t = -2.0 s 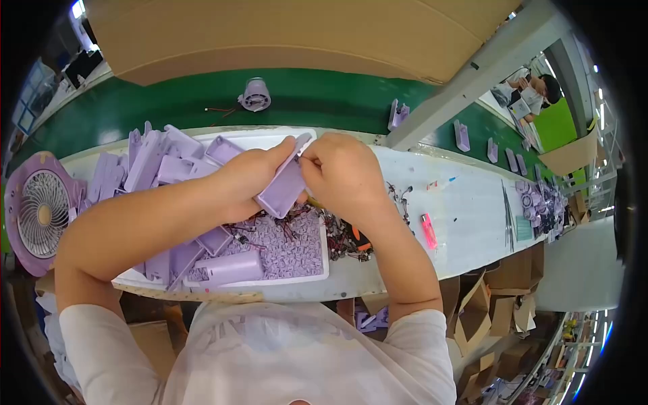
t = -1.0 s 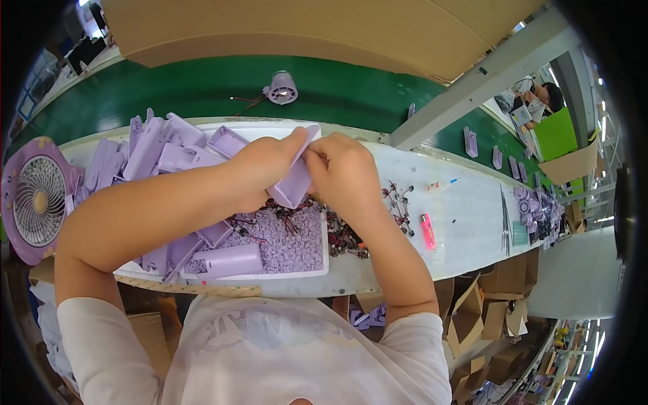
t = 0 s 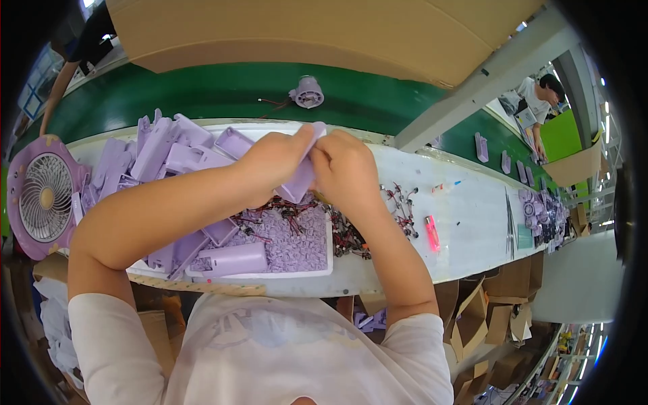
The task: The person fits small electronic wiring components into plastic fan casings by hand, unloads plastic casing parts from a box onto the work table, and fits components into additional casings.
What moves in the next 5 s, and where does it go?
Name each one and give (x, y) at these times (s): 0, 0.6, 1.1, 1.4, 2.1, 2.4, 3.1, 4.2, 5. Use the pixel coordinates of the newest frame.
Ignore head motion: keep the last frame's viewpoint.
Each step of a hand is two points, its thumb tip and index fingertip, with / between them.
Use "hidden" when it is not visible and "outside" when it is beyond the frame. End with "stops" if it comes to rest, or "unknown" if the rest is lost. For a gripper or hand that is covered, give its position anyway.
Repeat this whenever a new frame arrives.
purple plastic fan casing: (302, 175) (301, 176) (301, 145) (270, 93) (296, 94) stops
purple plastic fan casing: (234, 144) (234, 144) (234, 144) (234, 144) (251, 155) (266, 130) (298, 187) (329, 162) (320, 172)
small wired electronic component: hidden (316, 150) (312, 124) (276, 79) (297, 85) stops
small wired electronic component: hidden hidden hidden hidden hidden hidden (386, 186) hidden (333, 190)
left hand: (311, 128)/(315, 159) (305, 131)/(315, 157) (309, 108)/(309, 132) (270, 75)/(267, 85) (245, 165)/(255, 153) (266, 125)/(264, 115) (304, 189)/(310, 180) (352, 168)/(347, 160) (340, 182)/(337, 176)
right hand: (319, 152)/(322, 155) (319, 155)/(320, 155) (341, 153)/(346, 143) (411, 390)/(405, 400) (383, 182)/(382, 175) (380, 183)/(383, 180) (391, 189)/(391, 185) (356, 152)/(339, 144) (333, 199)/(331, 177)

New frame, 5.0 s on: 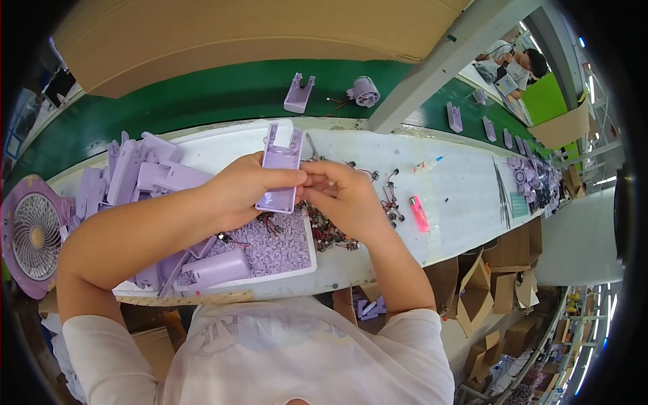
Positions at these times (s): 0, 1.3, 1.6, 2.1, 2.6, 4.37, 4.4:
purple plastic fan casing: (280, 170) (280, 196) (284, 194) (283, 187) (283, 185) (247, 96) (247, 96)
purple plastic fan casing: (185, 177) (185, 177) (185, 177) (185, 177) (185, 177) (177, 191) (176, 191)
small wired electronic component: (304, 184) (291, 176) (295, 171) (289, 154) (291, 154) (252, 81) (252, 81)
left hand: (307, 176)/(305, 170) (298, 222)/(304, 196) (301, 220)/(312, 198) (303, 213)/(307, 187) (300, 213)/(304, 192) (229, 128)/(221, 119) (228, 130)/(220, 121)
right hand: (305, 194)/(299, 172) (293, 183)/(293, 171) (295, 175)/(298, 156) (294, 162)/(303, 149) (297, 163)/(302, 144) (202, 214)/(212, 185) (202, 216)/(212, 187)

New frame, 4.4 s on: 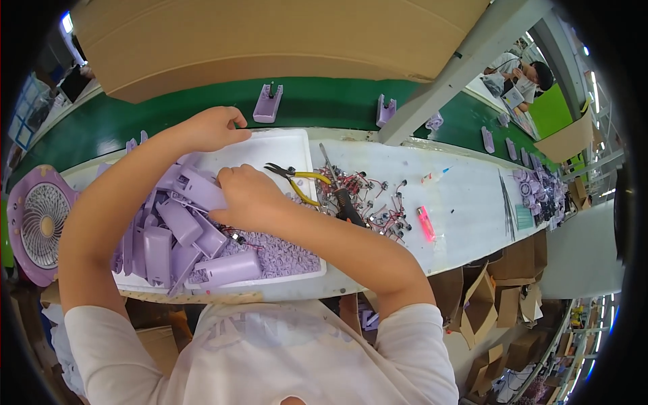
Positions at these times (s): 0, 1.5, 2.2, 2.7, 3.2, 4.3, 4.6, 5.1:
purple plastic fan casing: (199, 189) (274, 191) (278, 198) (275, 207) (276, 209) (300, 176) (289, 127) (274, 107)
small wired electronic component: hidden (349, 175) (310, 171) (291, 178) (292, 178) (293, 120) (293, 112) (281, 97)
left hand: (247, 136)/(239, 127) (285, 145)/(295, 174) (293, 162)/(298, 175) (281, 148)/(302, 181) (283, 150)/(302, 176) (305, 127)/(317, 153) (294, 104)/(297, 118) (266, 101)/(251, 101)
right hand: (218, 217)/(229, 190) (344, 178)/(344, 173) (311, 176)/(312, 169) (296, 181)/(300, 171) (294, 179)/(300, 168) (311, 148)/(317, 133) (344, 138)/(353, 119) (260, 259)/(263, 238)

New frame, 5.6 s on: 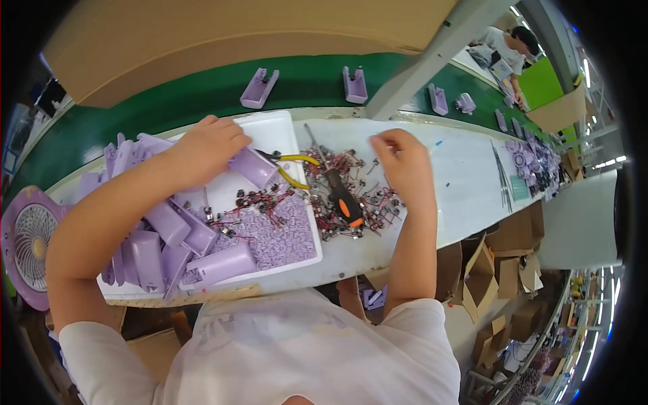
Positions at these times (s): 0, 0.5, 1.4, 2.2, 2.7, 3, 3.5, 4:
purple plastic fan casing: (252, 165) (267, 152) (265, 191) (264, 197) (265, 190) (263, 187) (257, 121) (253, 94)
small wired electronic component: hidden (360, 163) (297, 152) (278, 163) (279, 158) (277, 153) (262, 101) hidden
left hand: (221, 161)/(249, 139) (247, 151)/(263, 113) (273, 131)/(292, 161) (277, 137)/(296, 171) (274, 133)/(293, 165) (271, 127)/(288, 159) (264, 82)/(272, 106) (251, 71)/(238, 75)
right hand: (368, 149)/(373, 147) (362, 167)/(362, 160) (299, 164)/(303, 156) (284, 170)/(289, 158) (285, 159)/(290, 145) (283, 154)/(287, 142) (299, 139)/(302, 121) (248, 274)/(241, 251)

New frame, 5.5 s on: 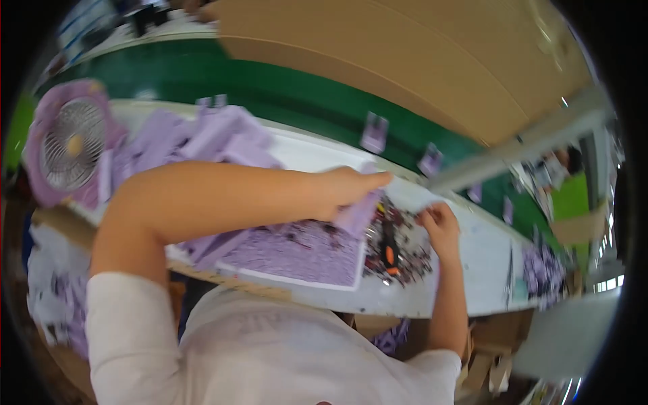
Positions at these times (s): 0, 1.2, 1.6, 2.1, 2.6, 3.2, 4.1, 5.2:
purple plastic fan casing: (358, 211) (353, 209) (351, 212) (351, 212) (349, 210) (357, 206) (352, 205) (338, 122)
small wired electronic component: (420, 216) (353, 190) (345, 186) (344, 183) (348, 180) hidden hidden hidden
left hand: (389, 178)/(379, 199) (365, 150)/(371, 190) (368, 154)/(371, 194) (368, 156)/(373, 195) (366, 162)/(367, 192) (351, 212)/(364, 181) (347, 210)/(359, 197) (337, 122)/(332, 120)
right hand: (423, 213)/(426, 213) (377, 199)/(384, 194) (366, 197)/(375, 193) (364, 192)/(373, 190) (365, 193)/(375, 181) (372, 189)/(377, 173) (367, 187)/(371, 170) (325, 216)/(329, 191)

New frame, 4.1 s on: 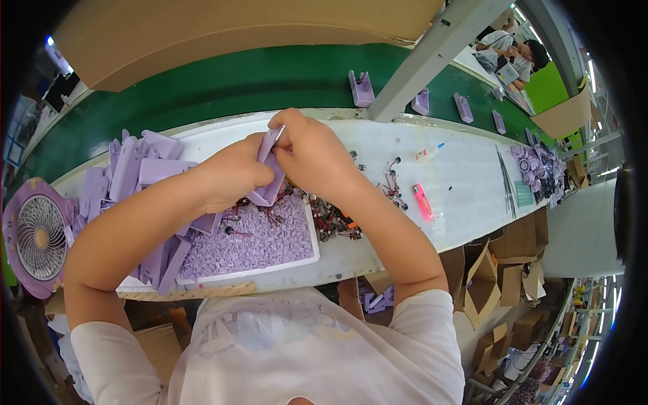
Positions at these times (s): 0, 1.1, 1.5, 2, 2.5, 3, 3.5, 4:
purple plastic fan casing: (270, 172) (249, 92) (273, 87) stops
purple plastic fan casing: (207, 223) (207, 223) (199, 204) (238, 166) (227, 172) (245, 186) (250, 190) (249, 193)
left hand: (269, 180)/(283, 159) (249, 92)/(246, 93) (183, 125)/(182, 107) (216, 119)/(231, 118) (226, 113)/(239, 144) (261, 133)/(261, 150) (253, 129)/(277, 156) (256, 132)/(279, 159)
right hand: (284, 146)/(280, 126) (250, 195)/(245, 168) (223, 223)/(225, 208) (257, 197)/(265, 193) (379, 176)/(385, 171) (352, 164)/(357, 158) (278, 159)/(270, 146) (273, 162)/(279, 148)

